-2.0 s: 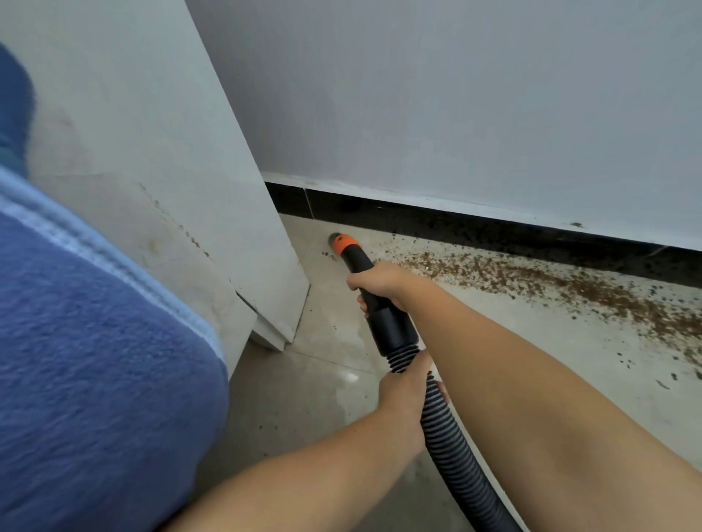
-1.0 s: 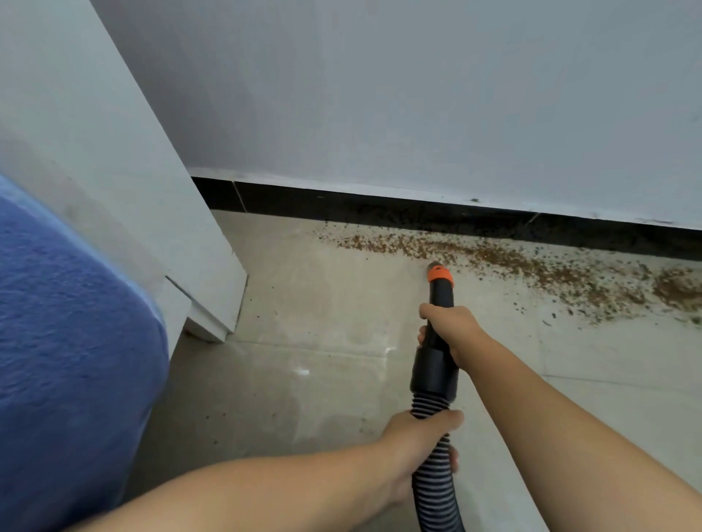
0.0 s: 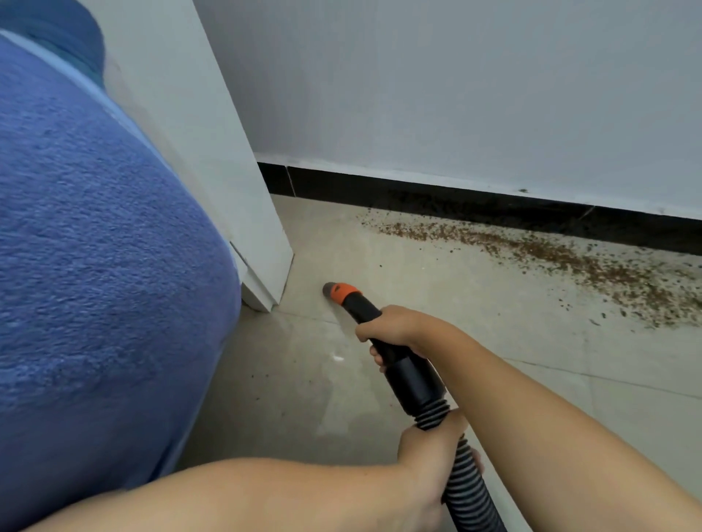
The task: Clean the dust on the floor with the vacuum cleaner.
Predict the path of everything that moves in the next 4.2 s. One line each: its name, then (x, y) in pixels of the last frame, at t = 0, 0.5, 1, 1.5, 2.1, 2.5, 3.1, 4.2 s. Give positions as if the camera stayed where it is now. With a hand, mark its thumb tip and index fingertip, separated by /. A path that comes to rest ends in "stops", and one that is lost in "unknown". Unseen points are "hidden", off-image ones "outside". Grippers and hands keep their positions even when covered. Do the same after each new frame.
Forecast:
black vacuum cleaner hose with orange-tipped nozzle: (415, 382) (441, 352) (480, 334) (402, 322) (456, 324) (385, 317) (467, 314) (442, 309)
left hand: (474, 414)/(472, 428) (481, 392)/(474, 408) (508, 372)/(498, 386) (437, 349)/(432, 363) (479, 357)/(472, 371) (416, 339)/(412, 355) (491, 346)/(482, 360) (472, 340)/(463, 357)
right hand: (361, 340)/(366, 336) (414, 301)/(421, 299) (463, 285)/(469, 286) (376, 274)/(383, 273) (439, 273)/(445, 276) (357, 271)/(365, 270) (451, 267)/(459, 268) (423, 264)/(430, 264)

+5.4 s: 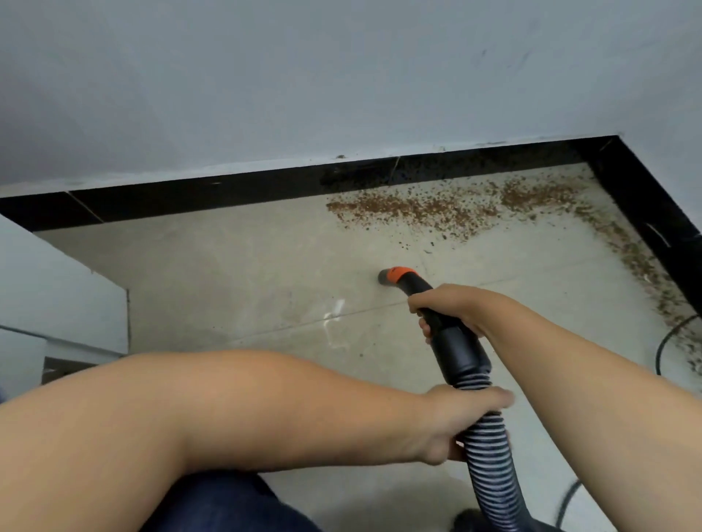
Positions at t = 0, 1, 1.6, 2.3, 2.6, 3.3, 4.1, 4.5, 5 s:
black vacuum cleaner hose with orange-tipped nozzle: hidden hidden hidden (514, 323) (538, 304) (474, 316) (502, 285) (463, 298) (418, 303)

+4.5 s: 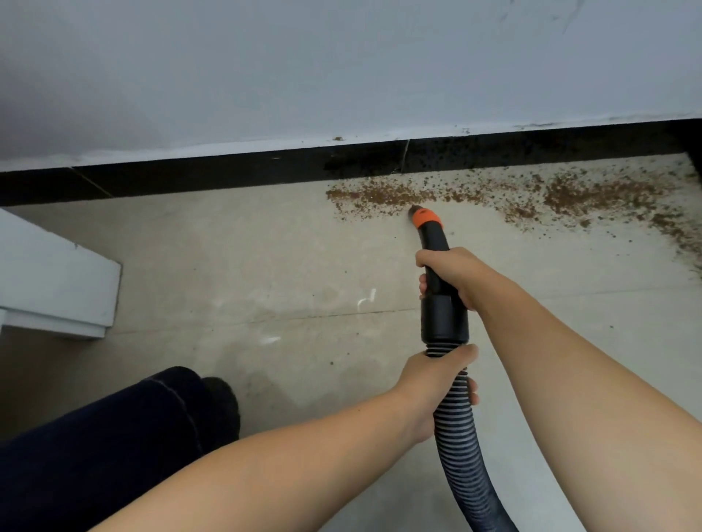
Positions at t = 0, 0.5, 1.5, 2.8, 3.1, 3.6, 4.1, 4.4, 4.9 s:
black vacuum cleaner hose with orange-tipped nozzle: (444, 320) (387, 319) (480, 320) (384, 307) (371, 293) (466, 265) (428, 266) (420, 275) (392, 269)
left hand: (478, 352)/(470, 364) (426, 344)/(423, 354) (512, 359)/(496, 372) (416, 343)/(406, 356) (400, 333)/(390, 343) (487, 302)/(471, 308) (454, 302)/(440, 309) (445, 312)/(430, 318) (419, 302)/(407, 309)
right hand: (413, 266)/(420, 266) (351, 270)/(357, 267) (458, 266)/(464, 268) (354, 257)/(361, 256) (349, 243)/(356, 243) (451, 218)/(456, 223) (405, 220)/(412, 222) (399, 228)/(403, 230) (366, 222)/(373, 223)

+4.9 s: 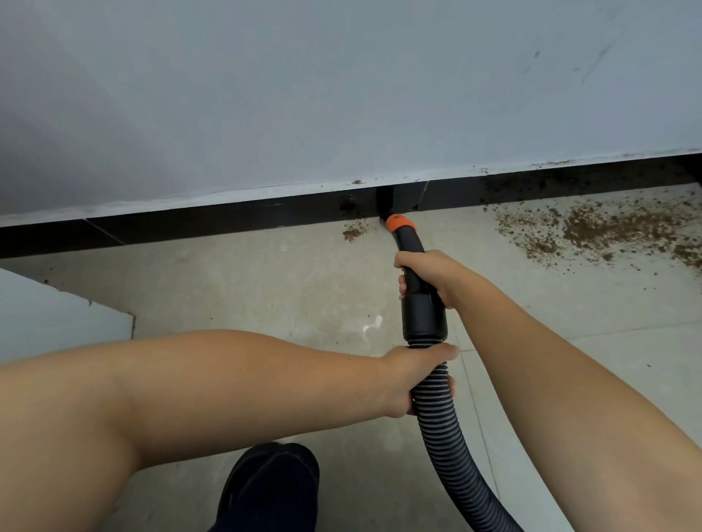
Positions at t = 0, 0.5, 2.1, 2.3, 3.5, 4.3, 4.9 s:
black vacuum cleaner hose with orange-tipped nozzle: (424, 318) (413, 325) (657, 395) (676, 408) outside (675, 370) (664, 350)
right hand: (393, 269)/(399, 268) (373, 278)/(379, 277) (603, 339)/(602, 338) (616, 342)/(613, 339) (649, 313)/(650, 315) (620, 306)/(620, 307) (612, 292)/(611, 293)

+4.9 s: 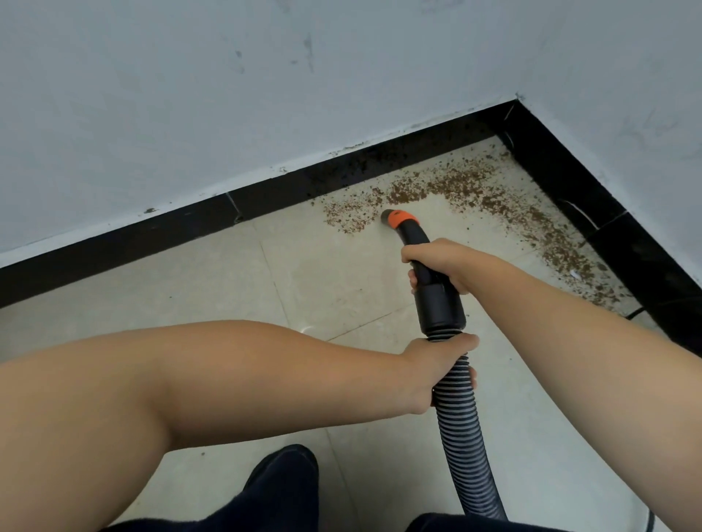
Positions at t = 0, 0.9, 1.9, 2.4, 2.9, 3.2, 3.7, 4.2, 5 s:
black vacuum cleaner hose with orange-tipped nozzle: (440, 308) (458, 277) (448, 301) (390, 306) (446, 260) (432, 253) (404, 264) (373, 284) (512, 314)
left hand: (473, 332)/(469, 354) (489, 312)/(475, 319) (469, 316)/(477, 346) (420, 317)/(428, 340) (477, 291)/(462, 301) (461, 280)/(449, 290) (437, 289)/(426, 300) (409, 305)/(405, 320) (551, 360)/(533, 368)
right hand: (401, 263)/(407, 263) (428, 235)/(434, 235) (401, 263)/(408, 264) (341, 267)/(346, 264) (414, 223)/(421, 223) (403, 215)/(408, 215) (367, 228)/(374, 227) (328, 250)/(335, 245) (479, 265)/(484, 264)

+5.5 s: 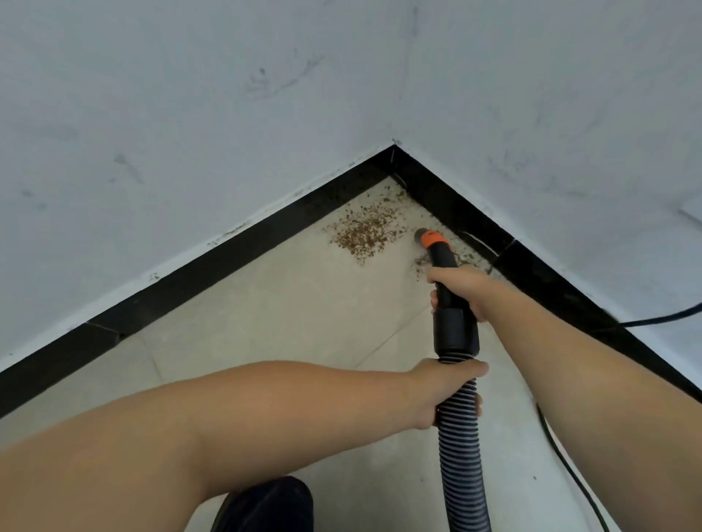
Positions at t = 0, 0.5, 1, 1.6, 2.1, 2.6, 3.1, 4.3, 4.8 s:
black vacuum cleaner hose with orange-tipped nozzle: (456, 331) (445, 302) (422, 348) (419, 335) (449, 288) (419, 327) (402, 324) (384, 329) (380, 299)
left hand: (489, 369)/(475, 378) (474, 332)/(458, 341) (458, 385)/(444, 397) (452, 359)/(447, 378) (478, 314)/(464, 324) (455, 355)/(446, 367) (436, 354)/(425, 364) (422, 355)/(416, 365) (408, 324)/(402, 333)
right hand: (424, 284)/(432, 283) (420, 257)/(427, 258) (387, 298)/(394, 296) (382, 287)/(390, 286) (419, 247)/(425, 245) (381, 280)/(387, 279) (366, 277)/(373, 277) (342, 285)/(347, 284) (351, 255)/(356, 253)

